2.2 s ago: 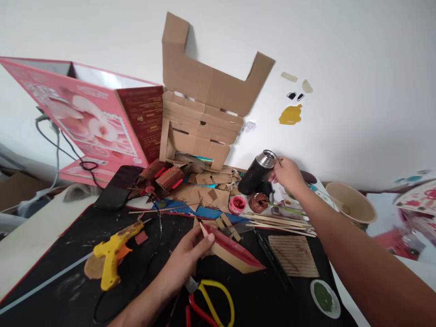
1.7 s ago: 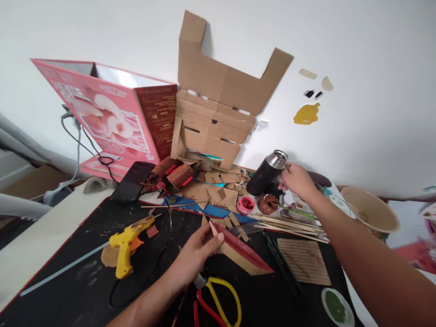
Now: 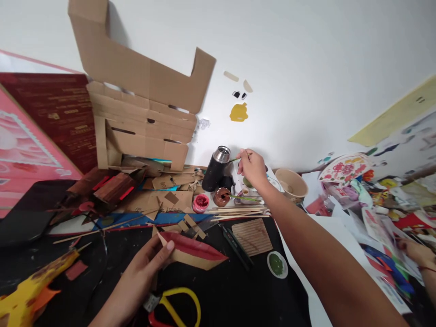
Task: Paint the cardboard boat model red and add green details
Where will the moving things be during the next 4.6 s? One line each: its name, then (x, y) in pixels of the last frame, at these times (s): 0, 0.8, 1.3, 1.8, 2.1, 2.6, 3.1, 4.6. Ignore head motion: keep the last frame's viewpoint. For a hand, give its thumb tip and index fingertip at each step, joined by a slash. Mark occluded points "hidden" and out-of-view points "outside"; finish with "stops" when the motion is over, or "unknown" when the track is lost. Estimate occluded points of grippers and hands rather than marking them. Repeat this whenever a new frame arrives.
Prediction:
green-handled paintbrush: (242, 157) (233, 163) (236, 163) (237, 166) (241, 167) (238, 169) (236, 170) (234, 171)
right hand: (239, 148)/(236, 159) (229, 159)/(230, 169) (231, 162)/(230, 168) (232, 165)/(230, 169) (233, 164)/(233, 172) (233, 167)/(230, 172) (230, 169)/(228, 174) (230, 171)/(226, 173)

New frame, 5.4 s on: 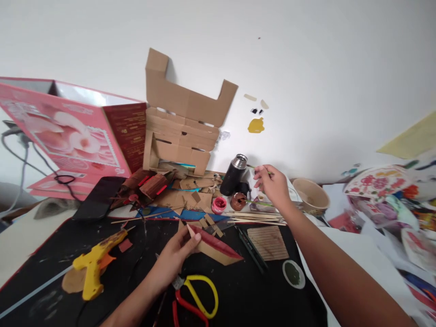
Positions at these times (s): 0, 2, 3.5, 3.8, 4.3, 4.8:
green-handled paintbrush: (264, 173) (286, 182) (283, 178) (283, 179) stops
right hand: (257, 165)/(254, 171) (276, 174)/(273, 183) (276, 170)/(271, 181) (277, 170)/(272, 181) (277, 172)/(274, 182) (278, 172)/(275, 184)

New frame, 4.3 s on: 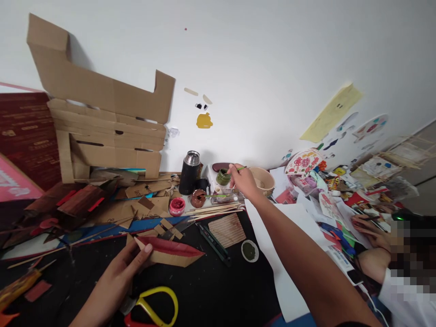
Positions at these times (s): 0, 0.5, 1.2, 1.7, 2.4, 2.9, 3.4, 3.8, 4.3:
green-handled paintbrush: (236, 169) (237, 171) (235, 169) (236, 169) (240, 168) (241, 168) (247, 168) (232, 165) (235, 167)
right hand: (229, 164)/(228, 174) (230, 164)/(229, 175) (229, 162)/(228, 172) (229, 161)/(227, 171) (233, 161)/(231, 171) (240, 156)/(237, 168) (243, 154)/(238, 170) (225, 159)/(226, 171) (229, 163)/(229, 171)

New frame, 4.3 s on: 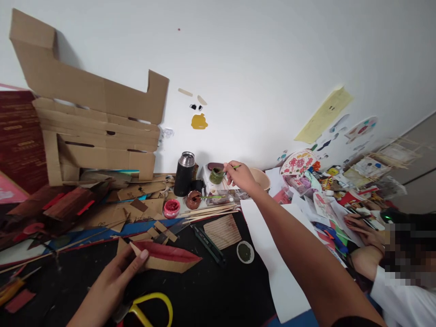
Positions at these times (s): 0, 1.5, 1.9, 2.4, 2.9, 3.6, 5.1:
red cardboard boat model: (165, 256) (165, 257) (166, 261) (166, 268) (167, 267) (162, 265) (167, 294)
green-handled paintbrush: (230, 168) (226, 168) (258, 188) (227, 240) (227, 240) (205, 243) (208, 233)
green paint jar: (217, 176) (218, 173) (232, 186) (197, 239) (197, 237) (191, 238) (189, 239)
left hand: (147, 247)/(153, 244) (148, 246)/(153, 245) (148, 247)/(154, 245) (152, 251)/(158, 251) (153, 251)/(160, 251) (143, 254)/(144, 231) (187, 252)/(188, 237)
right hand: (224, 164)/(224, 172) (212, 175)/(220, 173) (229, 190)/(232, 190) (193, 254)/(198, 225) (193, 250)/(199, 224) (186, 253)/(190, 227) (201, 229)/(193, 239)

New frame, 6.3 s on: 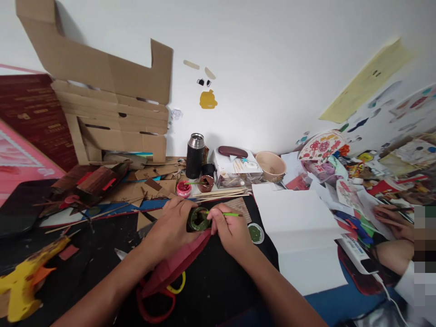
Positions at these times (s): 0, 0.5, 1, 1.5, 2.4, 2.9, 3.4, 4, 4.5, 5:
right hand: (212, 210)/(206, 223) (213, 210)/(209, 226) (220, 206)/(213, 226) (230, 202)/(218, 218) (212, 214)/(206, 228) (211, 211)/(204, 226) (212, 214)/(206, 226) (212, 212)/(205, 227) (210, 213)/(206, 230) (212, 210)/(205, 221)

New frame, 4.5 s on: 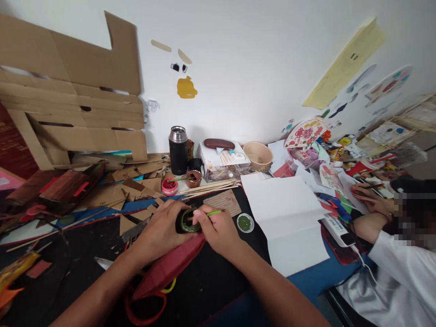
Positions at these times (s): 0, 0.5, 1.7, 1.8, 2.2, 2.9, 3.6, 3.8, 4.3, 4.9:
green-handled paintbrush: (206, 214) (208, 210) (205, 215) (208, 214) (218, 210) (210, 213) (212, 210) (210, 215) (210, 214) (212, 210)
right hand: (196, 209)/(194, 226) (198, 206)/(192, 218) (196, 211)/(194, 226) (200, 209)/(197, 225) (212, 203)/(205, 218) (200, 207)/(196, 223) (202, 206)/(200, 223) (200, 208)/(200, 228) (197, 210)/(199, 230) (204, 203)/(199, 221)

